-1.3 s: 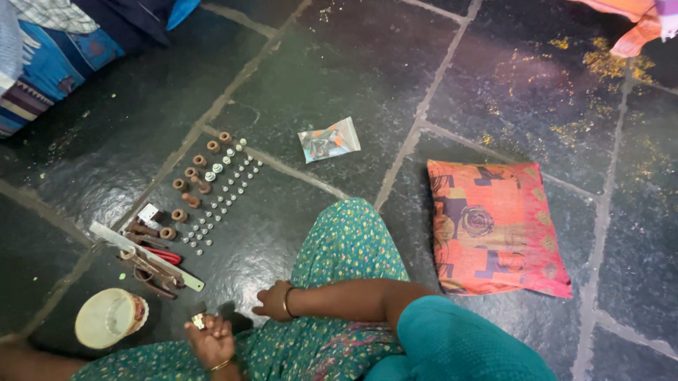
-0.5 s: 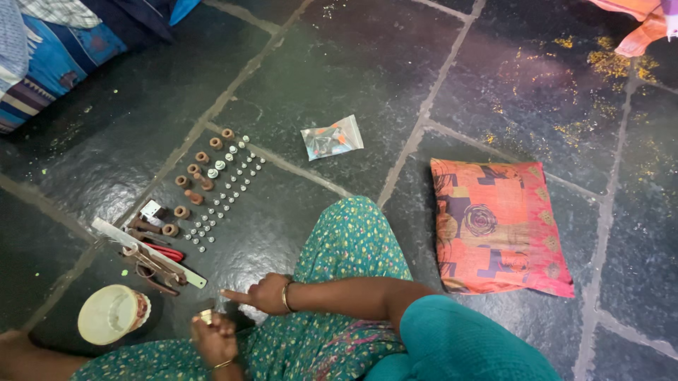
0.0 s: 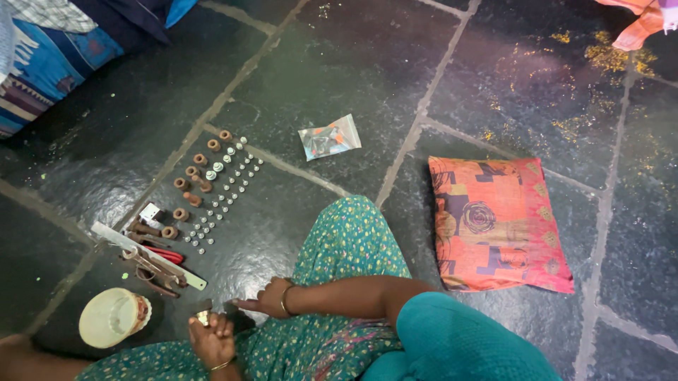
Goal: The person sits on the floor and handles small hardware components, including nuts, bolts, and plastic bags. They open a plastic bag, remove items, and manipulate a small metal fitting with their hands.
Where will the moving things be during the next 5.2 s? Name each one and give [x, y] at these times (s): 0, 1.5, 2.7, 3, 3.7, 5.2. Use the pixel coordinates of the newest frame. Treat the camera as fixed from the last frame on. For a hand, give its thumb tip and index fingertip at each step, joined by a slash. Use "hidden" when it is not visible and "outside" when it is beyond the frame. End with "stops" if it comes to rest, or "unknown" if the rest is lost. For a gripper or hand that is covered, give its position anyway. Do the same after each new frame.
small brass fitting with dark head: [203, 315] [223, 307] [222, 308] [216, 312] [228, 309] [215, 313]
left hand: [186, 317]/[201, 316] [210, 305]/[226, 301] [210, 308]/[225, 307] [201, 311]/[216, 312] [218, 307]/[234, 303] [200, 312]/[219, 317]

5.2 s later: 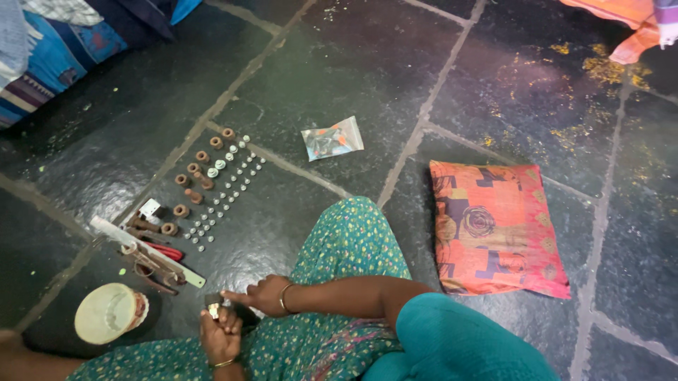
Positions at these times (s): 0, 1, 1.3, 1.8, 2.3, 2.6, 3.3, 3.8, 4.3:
small brass fitting with dark head: [213, 308] [217, 305] [220, 307] [216, 305] [218, 307] [220, 308] [245, 309] [244, 303] [240, 303]
left hand: [199, 307]/[218, 312] [204, 307]/[217, 304] [205, 315]/[219, 317] [200, 315]/[216, 312] [203, 316]/[218, 315] [208, 316]/[219, 313] [252, 308]/[246, 304] [238, 308]/[231, 304] [244, 309]/[238, 301]
right hand: [258, 304]/[224, 294] [262, 299]/[247, 292] [257, 308]/[232, 299] [259, 305]/[234, 296] [260, 307]/[233, 297] [251, 311]/[224, 291] [245, 297]/[252, 308] [241, 304]/[242, 297] [243, 297]/[243, 295]

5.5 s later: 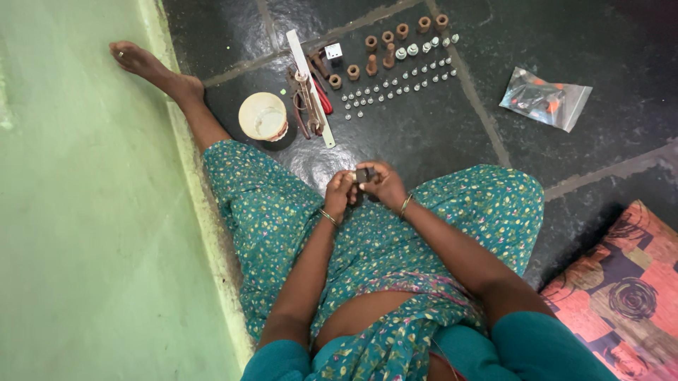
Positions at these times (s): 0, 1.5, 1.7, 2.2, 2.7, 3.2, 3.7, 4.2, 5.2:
right hand: [363, 186]/[359, 167] [362, 215]/[351, 211] [359, 186]/[360, 176] [361, 192]/[364, 163] [363, 183]/[367, 166] [364, 182]/[363, 173] [367, 185]/[365, 158] [370, 182]/[365, 160] [373, 168]/[368, 182]

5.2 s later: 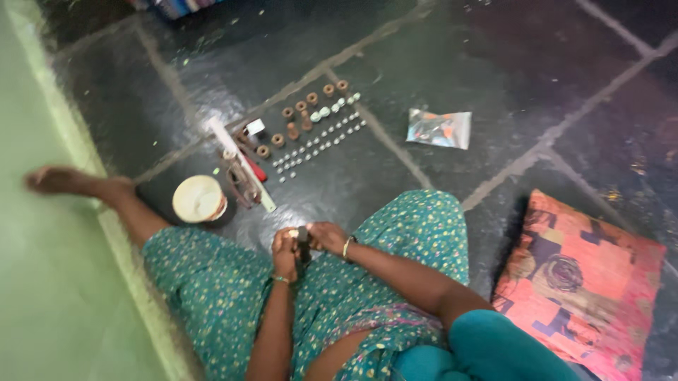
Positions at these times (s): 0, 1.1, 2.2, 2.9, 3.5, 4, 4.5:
right hand: [309, 226]/[309, 239] [306, 224]/[309, 214] [321, 254]/[298, 242] [314, 235]/[302, 213] [317, 249]/[306, 238] [318, 258]/[308, 257] [313, 254]/[308, 252]

